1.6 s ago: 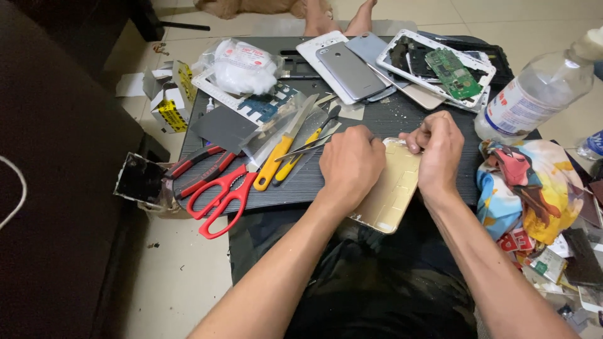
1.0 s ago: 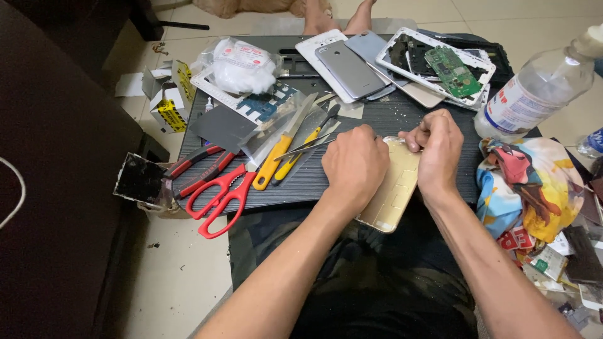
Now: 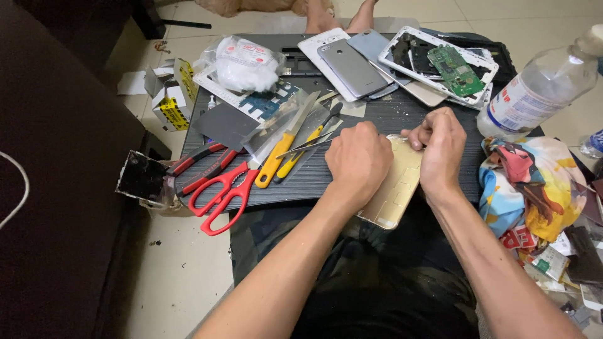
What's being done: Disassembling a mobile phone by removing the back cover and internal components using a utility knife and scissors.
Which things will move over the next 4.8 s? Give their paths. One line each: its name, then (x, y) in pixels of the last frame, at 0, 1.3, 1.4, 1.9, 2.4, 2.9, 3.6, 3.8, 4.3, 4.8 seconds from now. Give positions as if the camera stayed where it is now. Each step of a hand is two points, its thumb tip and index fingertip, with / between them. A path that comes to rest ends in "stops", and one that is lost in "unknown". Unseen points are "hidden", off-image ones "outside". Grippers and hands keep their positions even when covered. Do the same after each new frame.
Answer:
gold phone back cover: (393, 183) (395, 163) (397, 164) (402, 161) (405, 149) (414, 124) (410, 147) (409, 148) (411, 147) (412, 142)
double-edge razor blade: hidden hidden hidden (364, 128) (357, 123) (349, 118) (351, 121) (358, 126) (362, 130) (370, 143)
left hand: (375, 141)/(370, 148) (365, 135)/(363, 134) (366, 136)/(364, 135) (365, 134)/(362, 135) (353, 128)/(355, 129) (352, 128)/(355, 130) (355, 132)/(357, 129) (356, 135)/(359, 129) (357, 139)/(360, 131) (367, 148)/(376, 145)
right hand: (429, 116)/(424, 128) (422, 156)/(428, 144) (412, 157)/(416, 144) (420, 150)/(423, 137) (388, 137)/(426, 138) (425, 131)/(428, 125) (415, 153)/(405, 141) (414, 161)/(405, 142) (422, 165)/(409, 133) (424, 149)/(409, 132)

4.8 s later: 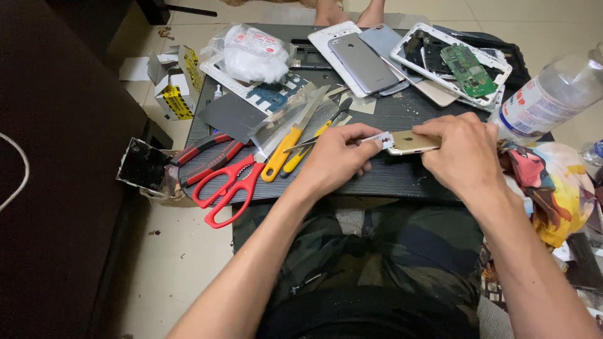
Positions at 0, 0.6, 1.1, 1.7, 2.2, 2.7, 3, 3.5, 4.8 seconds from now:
gold phone back cover: (420, 141) (426, 144) (424, 143) (423, 148) (419, 152) (421, 153) (421, 151) (420, 151) (410, 170)
double-edge razor blade: (380, 140) (401, 140) (402, 142) (402, 148) (400, 155) (404, 161) (402, 153) (401, 156) hidden
left hand: (376, 145)/(385, 142) (400, 140)/(401, 146) (400, 142)/(401, 147) (397, 149)/(399, 156) (395, 159)/(395, 166) (399, 163)/(398, 167) (397, 154)/(398, 158) (397, 162)/(399, 164) (372, 126)/(376, 125)
right hand: (432, 149)/(418, 131) (430, 146)/(418, 129) (426, 145)/(419, 129) (429, 154)/(416, 130) (426, 161)/(411, 135) (423, 156)/(408, 136) (422, 156)/(411, 134) (418, 155)/(410, 136) (389, 167)/(405, 135)

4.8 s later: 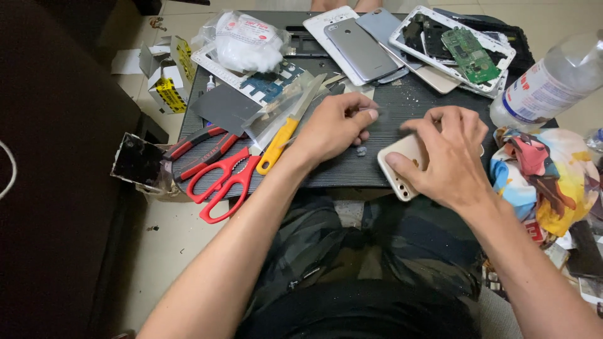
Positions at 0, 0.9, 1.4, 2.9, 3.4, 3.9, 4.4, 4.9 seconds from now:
left hand: (371, 117)/(376, 116) (385, 145)/(386, 152) (386, 142)/(387, 146) (386, 143)/(391, 145) (387, 144)/(394, 144) (388, 146)/(397, 143) (388, 145)/(396, 141) (387, 151)/(393, 150)
right hand: (390, 159)/(406, 125) (422, 135)/(417, 137) stops

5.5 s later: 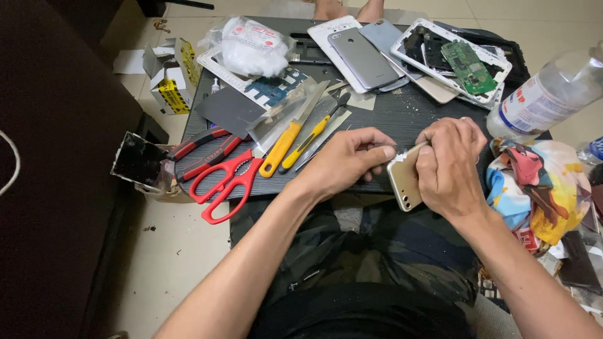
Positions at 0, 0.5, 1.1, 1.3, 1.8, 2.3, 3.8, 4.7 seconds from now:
gold phone back cover: (410, 175) (410, 176) (409, 176) (410, 175) (411, 174) (418, 146) (397, 201) (439, 226)
double-edge razor blade: (397, 153) (396, 154) (395, 158) (395, 152) (395, 155) (367, 122) (359, 143) (383, 157)
left hand: (389, 153)/(396, 150) (388, 153)/(394, 149) (387, 156)/(393, 153) (386, 151)/(391, 146) (387, 155)/(392, 150) (366, 127)/(369, 124) (353, 149)/(357, 141) (375, 161)/(382, 173)
right hand: (424, 143)/(420, 143) (424, 142)/(419, 144) (423, 143)/(420, 144) (424, 141)/(419, 143) (424, 142)/(420, 143) (418, 122)/(442, 129) (365, 193)/(401, 147) (446, 166)/(400, 172)

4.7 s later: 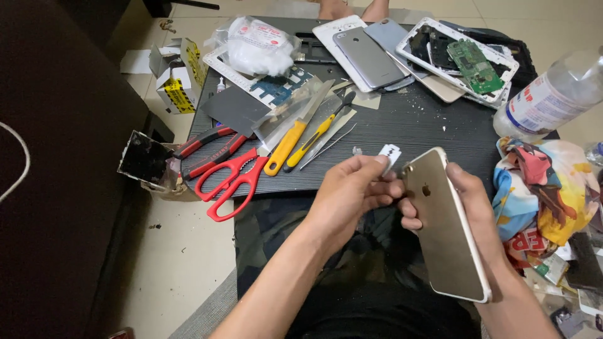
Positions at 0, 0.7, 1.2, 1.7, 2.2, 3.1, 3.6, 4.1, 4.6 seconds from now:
gold phone back cover: (445, 226) (418, 227) (416, 231) (416, 227) (420, 214) (421, 180) (420, 181) stops
double-edge razor blade: (388, 156) (407, 170) (397, 174) (396, 177) (385, 154) (389, 159) stops
metal tweezers: (328, 145) (328, 145) (328, 145) (328, 145) (328, 145) (346, 127) (364, 120) (386, 135) (385, 134)
left hand: (380, 160)/(388, 172) (394, 167)/(399, 180) (384, 172)/(387, 182) (381, 172)/(384, 186) (375, 154)/(380, 171) (334, 136)/(330, 134) (361, 130)/(361, 117) (386, 140)/(388, 132) (382, 141)/(385, 134)
right hand: (452, 165)/(406, 172) (398, 181)/(395, 156) (392, 196)/(404, 162) (389, 206)/(427, 157) (398, 190)/(449, 151) (413, 142)/(435, 139) (410, 144)/(436, 146) (395, 145)/(434, 145) (394, 142)/(431, 145)

